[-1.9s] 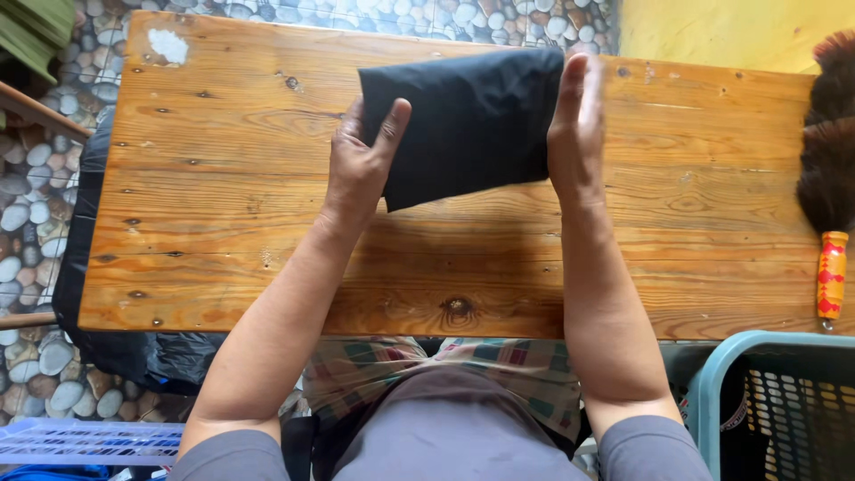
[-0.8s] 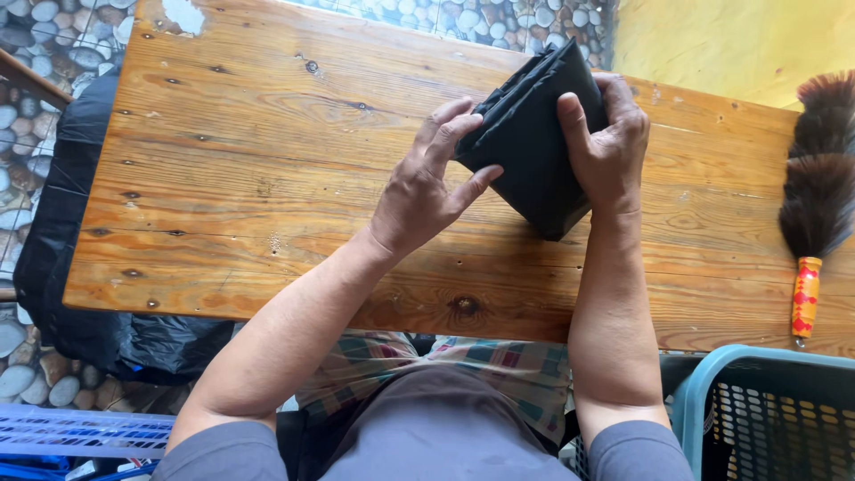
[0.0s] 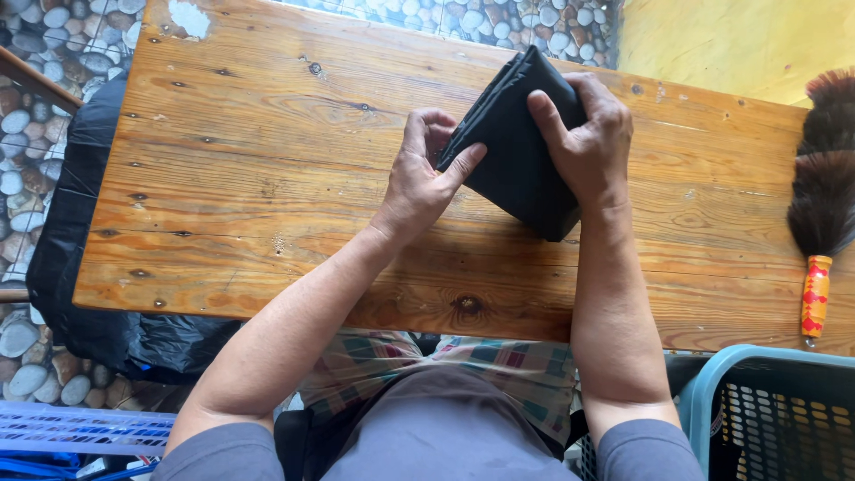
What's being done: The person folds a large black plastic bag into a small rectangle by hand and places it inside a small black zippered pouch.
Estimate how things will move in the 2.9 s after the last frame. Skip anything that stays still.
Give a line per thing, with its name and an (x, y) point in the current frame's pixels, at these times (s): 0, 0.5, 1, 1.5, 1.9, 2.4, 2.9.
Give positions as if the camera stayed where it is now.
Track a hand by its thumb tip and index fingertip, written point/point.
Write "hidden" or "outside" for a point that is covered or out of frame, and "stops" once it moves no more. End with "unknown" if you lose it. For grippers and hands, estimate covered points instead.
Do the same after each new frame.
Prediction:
folded black plastic bag: (518, 147) (487, 160) (473, 166) (466, 168) (471, 141) (464, 162) (466, 171)
left hand: (479, 147)/(452, 122) (453, 120)/(438, 150) (437, 97)/(443, 126) (446, 104)/(438, 126) (429, 90)/(427, 99) (444, 104)/(441, 114) (421, 93)/(422, 135)
right hand: (534, 93)/(552, 91) (471, 93)/(493, 124) (471, 92)/(486, 121) (460, 98)/(461, 91) (557, 79)/(539, 120) (494, 103)/(498, 58) (454, 102)/(467, 110)

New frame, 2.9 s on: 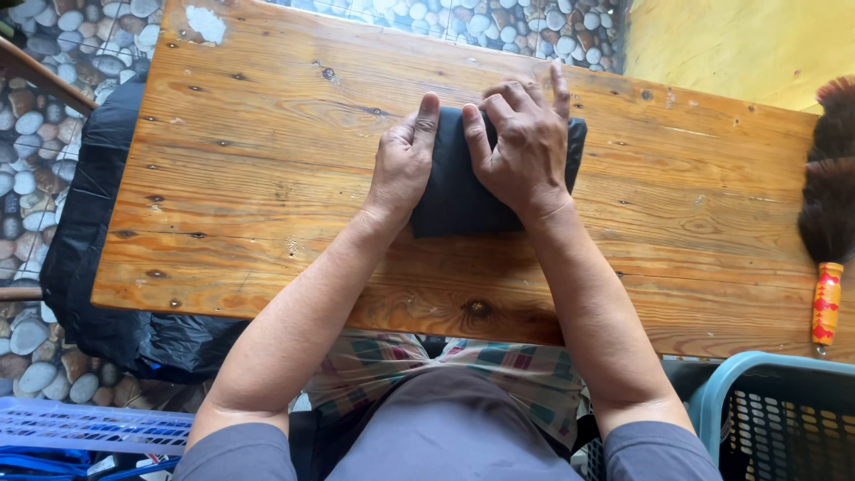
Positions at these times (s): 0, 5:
folded black plastic bag: (478, 176) (498, 150)
left hand: (435, 100)/(435, 141) (26, 388)/(13, 401)
right hand: (467, 109)/(479, 116) (515, 102)/(489, 86)

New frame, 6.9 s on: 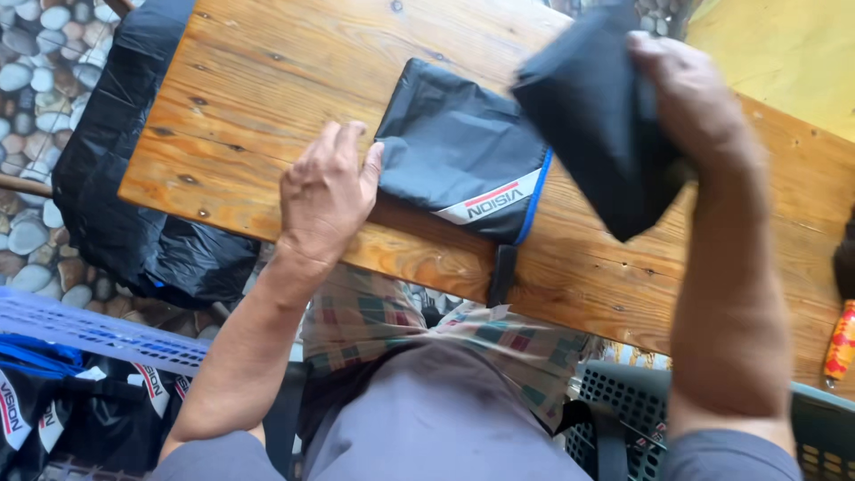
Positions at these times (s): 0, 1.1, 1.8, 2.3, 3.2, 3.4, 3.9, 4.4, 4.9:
folded black plastic bag: (604, 123) (707, 167) (646, 133) (639, 192) (628, 173) (628, 157) (600, 153) (588, 167) (579, 198)
black pouch with blue zipper: (457, 150) (465, 63) outside (452, 129) (451, 59) (456, 54) outside outside outside
left hand: (381, 149)/(365, 132) (584, 11)/(569, 6) (622, 41)/outside (602, 94)/(577, 100) (557, 60)/(564, 36) (568, 60)/(576, 32) (631, 47)/(633, 18) (620, 59)/(620, 48) (600, 120)/(629, 91)
right hand: (636, 47)/(621, 61) (748, 144)/(759, 106) (648, 147)/(696, 102) (651, 181)/(659, 134) (654, 175)/(682, 131) (643, 158)/(677, 120) (597, 139)/(629, 97) (585, 146)/(610, 101) (578, 147)/(646, 54)

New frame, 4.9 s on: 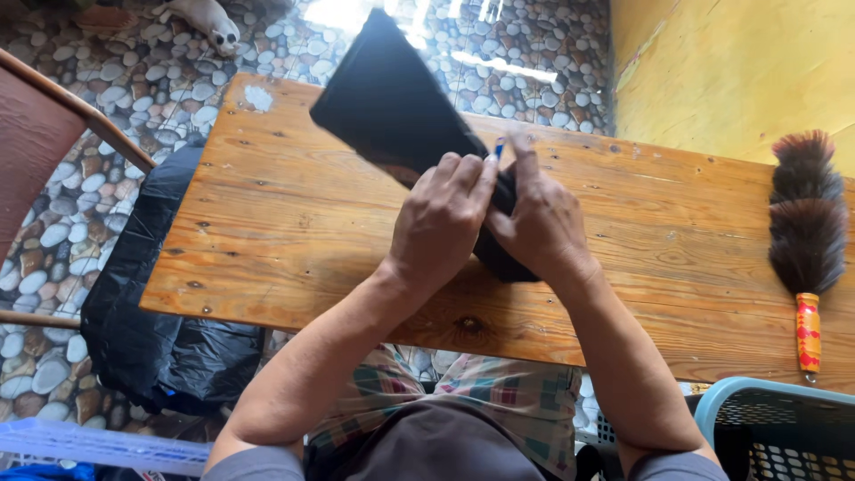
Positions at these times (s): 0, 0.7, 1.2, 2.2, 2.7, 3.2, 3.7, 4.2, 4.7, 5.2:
folded black plastic bag: (497, 240) (496, 225) hidden hidden hidden (475, 248) (504, 251) (546, 256) (523, 242) (521, 243)
black pouch with blue zipper: (398, 114) (529, 115) (515, 196) (508, 196) (507, 198) (479, 151) (477, 204) (513, 289) stops
left hand: (483, 181)/(495, 159) (501, 193)/(466, 135) (485, 248)/(466, 190) (482, 239)/(463, 202) (481, 242)/(463, 202) (482, 212)/(468, 194) (500, 243)/(527, 271) (515, 266)/(519, 249) (500, 257)/(509, 234) (508, 269)/(500, 244)
right hand: (486, 203)/(511, 132) (549, 207)/(569, 142) (525, 258)/(528, 208) (548, 206)/(567, 159) (528, 223)/(538, 194) (523, 217)/(543, 178) (520, 215)/(548, 191) (531, 275)/(539, 211) (538, 267)/(541, 239) (538, 267)/(538, 253)

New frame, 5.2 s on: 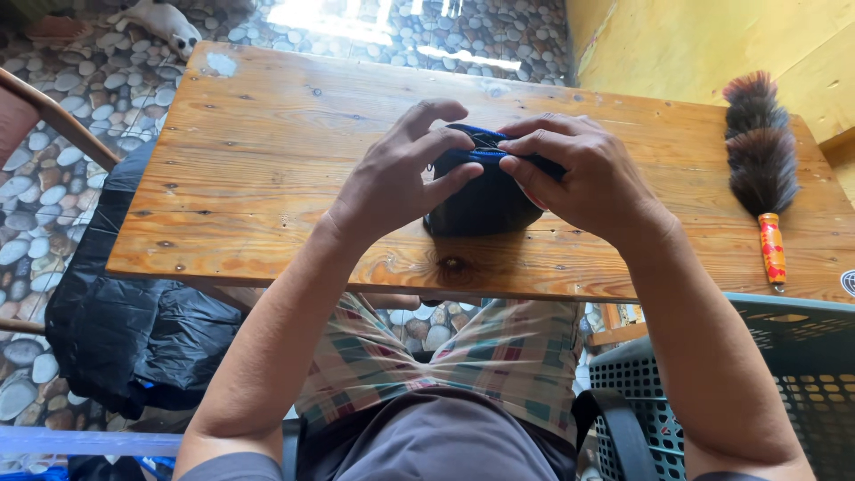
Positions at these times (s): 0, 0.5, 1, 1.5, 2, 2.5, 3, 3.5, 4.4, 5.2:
folded black plastic bag: (488, 143) (485, 140) (497, 140) (509, 140) (520, 140) hidden hidden hidden hidden (499, 147)
left hand: (477, 170)/(468, 148) (476, 155)/(467, 149) (479, 157)/(475, 138) (480, 159)/(473, 153) (482, 149)/(477, 152) (470, 149)/(467, 127) (468, 157)/(453, 153) (463, 163)/(458, 131) (461, 150)/(458, 138) (458, 150)/(458, 128)
right hand: (506, 165)/(505, 155) (503, 169)/(502, 151) (501, 159)/(506, 149) (501, 163)/(509, 156) (506, 166)/(509, 123) (500, 156)/(502, 138) (496, 160)/(502, 142) (485, 160)/(485, 146) (480, 157)/(481, 129) (465, 158)/(454, 137)

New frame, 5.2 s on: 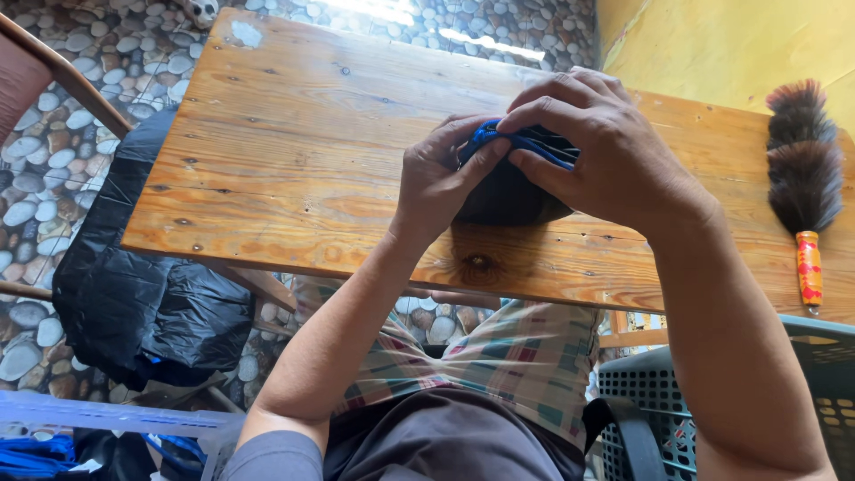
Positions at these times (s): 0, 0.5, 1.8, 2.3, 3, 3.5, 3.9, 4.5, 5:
folded black plastic bag: (548, 147) (544, 149) (603, 153) (597, 149) (536, 140) (534, 138) (540, 145) (547, 144) (555, 148)
black pouch with blue zipper: (510, 187) (509, 186) (525, 179) (525, 174) (491, 179) (497, 186) (500, 190) (515, 194) (511, 196)
left hand: (501, 146)/(503, 123) (502, 146)/(501, 121) (462, 165)/(471, 161) (481, 149)/(484, 132) (457, 126)/(459, 113) (525, 166)/(526, 116) (523, 166)/(518, 150) (532, 165)/(526, 146) (528, 168)/(507, 157)
right hand: (511, 157)/(501, 132) (509, 166)/(511, 141) (456, 163)/(464, 155) (483, 138)/(487, 123) (536, 192)/(560, 115) (549, 173)/(550, 144) (547, 175)/(552, 137) (548, 168)/(554, 159) (547, 166)/(562, 130)

